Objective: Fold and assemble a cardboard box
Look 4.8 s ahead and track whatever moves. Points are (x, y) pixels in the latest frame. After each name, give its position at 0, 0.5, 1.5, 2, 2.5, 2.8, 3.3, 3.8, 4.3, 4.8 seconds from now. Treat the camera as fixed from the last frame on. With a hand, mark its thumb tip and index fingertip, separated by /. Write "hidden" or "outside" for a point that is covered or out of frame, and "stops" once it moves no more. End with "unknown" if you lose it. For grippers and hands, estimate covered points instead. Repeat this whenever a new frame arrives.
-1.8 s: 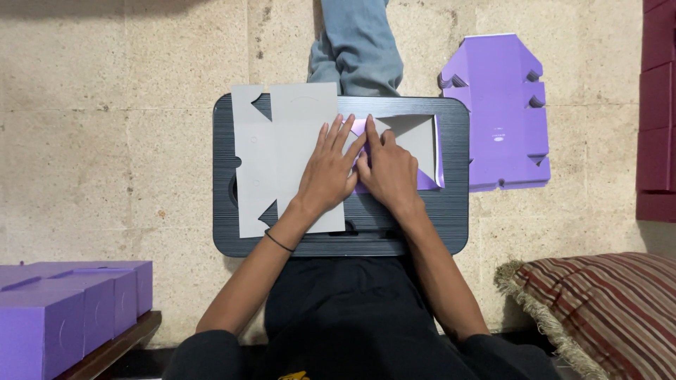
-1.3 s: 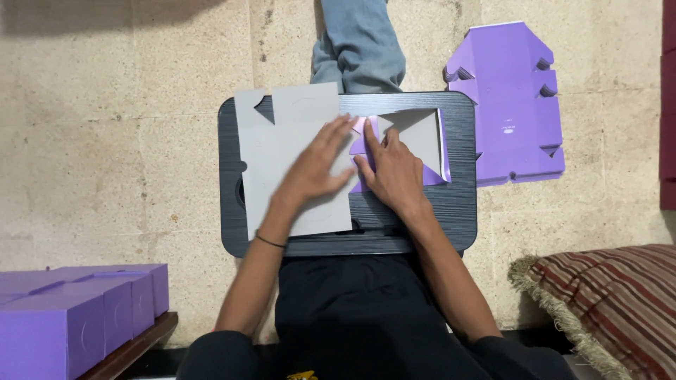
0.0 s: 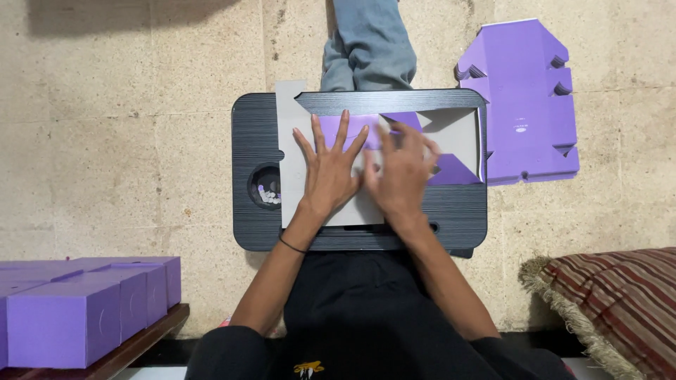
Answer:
purple and grey cardboard box blank: (380, 150) (379, 153) (381, 150) (389, 142) (386, 145) (390, 140) stops
left hand: (365, 170)/(368, 128) (358, 170)/(360, 128) (366, 213)/(357, 154) (363, 221)/(372, 174) (364, 183)/(358, 179) (348, 171)/(333, 137) (363, 173)/(349, 159) (362, 171)/(348, 157) (361, 173)/(346, 154) (361, 174)/(339, 143)
right hand: (368, 154)/(376, 125) (326, 151)/(359, 121) (347, 141)/(373, 119) (371, 141)/(375, 113) (415, 190)/(413, 176) (393, 175)/(408, 158) (367, 176)/(398, 161) (380, 171)/(391, 162) (384, 175)/(390, 163) (383, 178)/(379, 177)

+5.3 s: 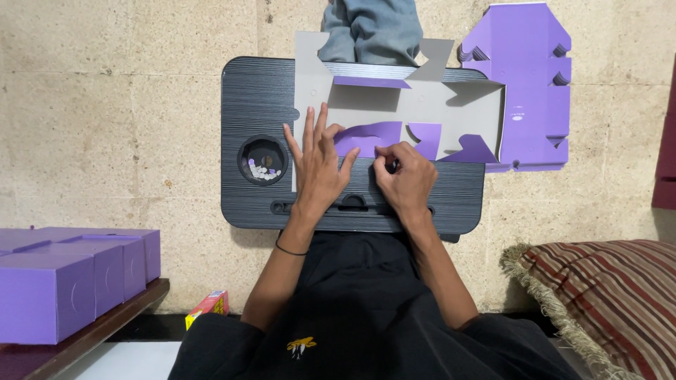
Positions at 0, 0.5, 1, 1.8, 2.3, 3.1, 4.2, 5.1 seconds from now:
purple and grey cardboard box blank: (396, 118) (397, 118) (423, 115) (450, 117) (447, 115) (439, 110) (433, 112) (393, 122)
left hand: (359, 149)/(342, 133) (351, 150)/(335, 116) (322, 166)/(342, 146) (354, 183)/(373, 154) (354, 157)/(356, 155) (360, 151)/(347, 151) (364, 154)/(368, 157) (304, 119)/(326, 116)
right hand: (381, 156)/(378, 155) (382, 157)/(382, 154) (381, 158)/(380, 149) (378, 155)/(375, 149) (372, 161)/(371, 156) (371, 155)/(375, 155) (376, 160)/(373, 185) (369, 193)/(374, 195)

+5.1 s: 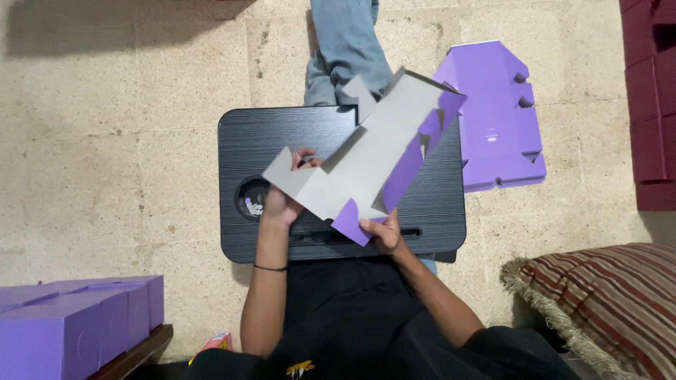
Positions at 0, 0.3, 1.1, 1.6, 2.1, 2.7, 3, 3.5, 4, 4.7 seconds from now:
purple and grey cardboard box blank: (375, 151) (360, 143) (272, 172) (272, 170) (294, 167) (322, 161) (331, 160) (345, 161) (369, 153) (380, 160)
left hand: (295, 155)/(314, 151) (325, 196)/(324, 203) (349, 187)/(362, 200) (349, 189)/(357, 220) (316, 193)/(334, 173) (329, 186)/(346, 214) (336, 189)/(349, 218) (347, 192)/(355, 212) (335, 183)/(348, 209) (369, 201)/(365, 215)
right hand: (360, 218)/(366, 219) (362, 218)/(370, 226) (357, 192)/(351, 210) (356, 189)/(356, 215) (380, 191)/(379, 220) (361, 190)/(362, 212) (356, 188)/(353, 211) (362, 191)/(361, 214) (393, 184)/(390, 198) (375, 189)/(372, 209)

